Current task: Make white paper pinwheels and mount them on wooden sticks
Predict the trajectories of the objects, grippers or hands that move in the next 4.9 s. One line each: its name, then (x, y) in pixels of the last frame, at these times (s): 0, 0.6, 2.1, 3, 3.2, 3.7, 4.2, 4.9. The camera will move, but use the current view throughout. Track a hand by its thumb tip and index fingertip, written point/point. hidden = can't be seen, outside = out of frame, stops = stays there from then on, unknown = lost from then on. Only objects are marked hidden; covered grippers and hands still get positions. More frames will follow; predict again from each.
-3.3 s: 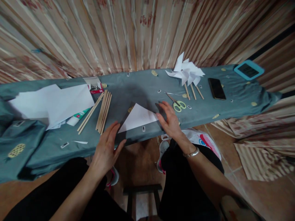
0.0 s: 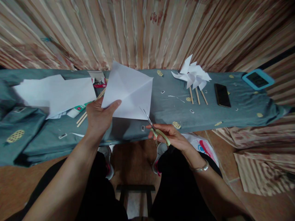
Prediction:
creased white paper square: (129, 92) (128, 93) (133, 97) (136, 101) stops
left hand: (121, 100)/(118, 97) (121, 100)/(118, 98) (123, 104)/(119, 99) (127, 107)/(123, 108) stops
right hand: (156, 139)/(146, 128) (154, 140)/(146, 130) (151, 139)/(145, 129) (150, 138)/(148, 129) (149, 138)/(148, 129) (150, 138)/(148, 130) (149, 138)/(148, 129) (154, 136)/(152, 132)

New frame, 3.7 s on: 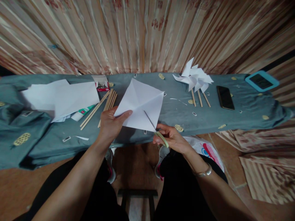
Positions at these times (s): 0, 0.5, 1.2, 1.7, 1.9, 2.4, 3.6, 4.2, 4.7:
creased white paper square: (140, 106) (140, 105) (139, 105) (143, 107) (143, 108) (142, 107) (148, 128) (152, 107) (136, 106)
light green handled scissors: (157, 132) (157, 132) (159, 133) (159, 133) (159, 133) (158, 133) (175, 114) (175, 109) (161, 108)
left hand: (131, 112)/(128, 112) (131, 112)/(128, 112) (130, 111)/(127, 113) (134, 113)/(130, 112) (134, 113)/(130, 113) (133, 112)/(129, 113) (137, 127)/(136, 125) (139, 121)/(135, 105) (139, 114)/(131, 104)
right hand: (153, 142)/(150, 133) (152, 142)/(150, 132) (157, 140)/(154, 135) (156, 140)/(151, 135) (154, 141)/(151, 135) (152, 143)/(151, 134) (165, 124)/(168, 110) (164, 112)/(168, 105) (150, 113)/(154, 106)

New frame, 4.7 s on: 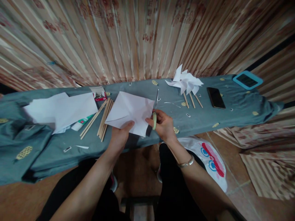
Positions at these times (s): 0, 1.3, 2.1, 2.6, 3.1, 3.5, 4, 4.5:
creased white paper square: (132, 113) (120, 103) (117, 103) (116, 103) (120, 104) (121, 105) (121, 105) (124, 107)
light green handled scissors: (155, 113) (140, 140) (139, 139) (140, 138) stops
left hand: (135, 120)/(127, 111) (124, 113)/(119, 111) (123, 112)/(117, 110) (122, 114)/(114, 107) (126, 115)/(119, 109) (126, 115)/(120, 109) (125, 115)/(119, 109) (128, 118)/(122, 112)
right hand: (145, 119)/(149, 112) (133, 150)/(135, 145) (133, 151)/(135, 143) (134, 150)/(135, 142) (134, 148)/(135, 142) (134, 149)/(135, 142) (134, 147)/(135, 141) (134, 147)/(135, 140)

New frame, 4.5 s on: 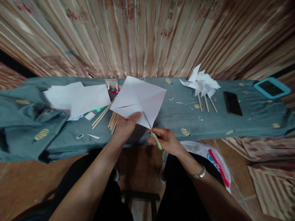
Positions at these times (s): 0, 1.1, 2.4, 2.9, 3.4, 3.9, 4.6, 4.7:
creased white paper square: (139, 101) (143, 104) (143, 103) (133, 101) (156, 122) (165, 103) (146, 102) (142, 99)
light green handled scissors: (153, 133) (154, 131) (154, 131) (171, 128) (180, 113) (189, 109) (176, 116) (173, 120)
left hand: (142, 112)/(136, 106) (145, 115)/(138, 108) (145, 115)/(138, 107) (137, 111)/(129, 103) (150, 129)/(148, 124) (147, 110)/(148, 110) (134, 104)/(135, 98) (129, 102)/(130, 95)
right hand: (145, 143)/(145, 136) (146, 141)/(147, 133) (145, 140)/(146, 131) (166, 136)/(164, 130) (172, 119)/(171, 113) (177, 110)/(179, 107) (170, 114)/(166, 116) (170, 122)/(163, 122)

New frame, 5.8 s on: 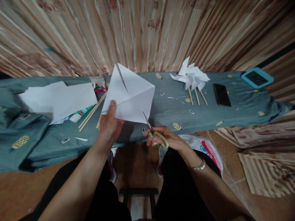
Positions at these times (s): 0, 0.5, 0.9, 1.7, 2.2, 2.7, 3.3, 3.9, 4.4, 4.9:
creased white paper square: (129, 96) (127, 96) (126, 96) (131, 99) (134, 102) (133, 102) (137, 104) (135, 103) (132, 102) (134, 108)
light green handled scissors: (153, 132) (152, 132) (151, 131) (151, 131) (152, 130) (152, 130) (153, 130) (151, 130) (151, 133) (175, 110)
left hand: (115, 101)/(116, 93) (112, 100)/(112, 91) (111, 100)/(111, 91) (116, 103)/(114, 95) (120, 104)/(117, 96) (119, 104)/(116, 96) (122, 106)/(122, 98) (121, 105)/(119, 97) (118, 104)/(116, 96) (120, 106)/(121, 100)
right hand: (149, 138)/(144, 138) (148, 142)/(145, 138) (146, 143)/(144, 138) (146, 142)/(145, 136) (145, 143)/(144, 137) (145, 141)/(144, 136) (145, 141)/(147, 137) (143, 140)/(144, 135) (144, 143)/(143, 137) (169, 111)/(166, 110)

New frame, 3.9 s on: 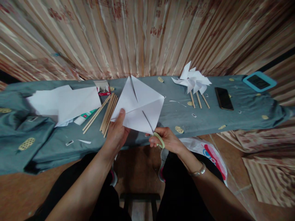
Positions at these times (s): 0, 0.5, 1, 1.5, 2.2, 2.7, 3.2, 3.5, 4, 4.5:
creased white paper square: (138, 106) (136, 105) (138, 111) (146, 120) (147, 127) (143, 111) (130, 105) (125, 101) (132, 103) (132, 103)
light green handled scissors: (154, 133) (154, 136) (178, 114) (175, 111) (171, 116) (166, 111) (158, 126) (153, 140) (151, 138) (151, 137)
left hand: (125, 109)/(123, 100) (122, 107)/(119, 100) (124, 110)/(124, 103) (133, 116)/(133, 113) (129, 111)/(138, 115) (136, 116)/(142, 112) (131, 112)/(124, 105) (125, 109)/(118, 98) (132, 111)/(125, 99) (132, 112)/(127, 101)
right hand: (147, 143)/(147, 139) (147, 146)/(146, 141) (172, 115)/(168, 114) (165, 118)/(166, 112) (162, 124)/(162, 116) (155, 115)/(160, 110) (150, 129)/(150, 127) (147, 149)/(147, 146) (143, 144)/(146, 145) (143, 144)/(145, 144)

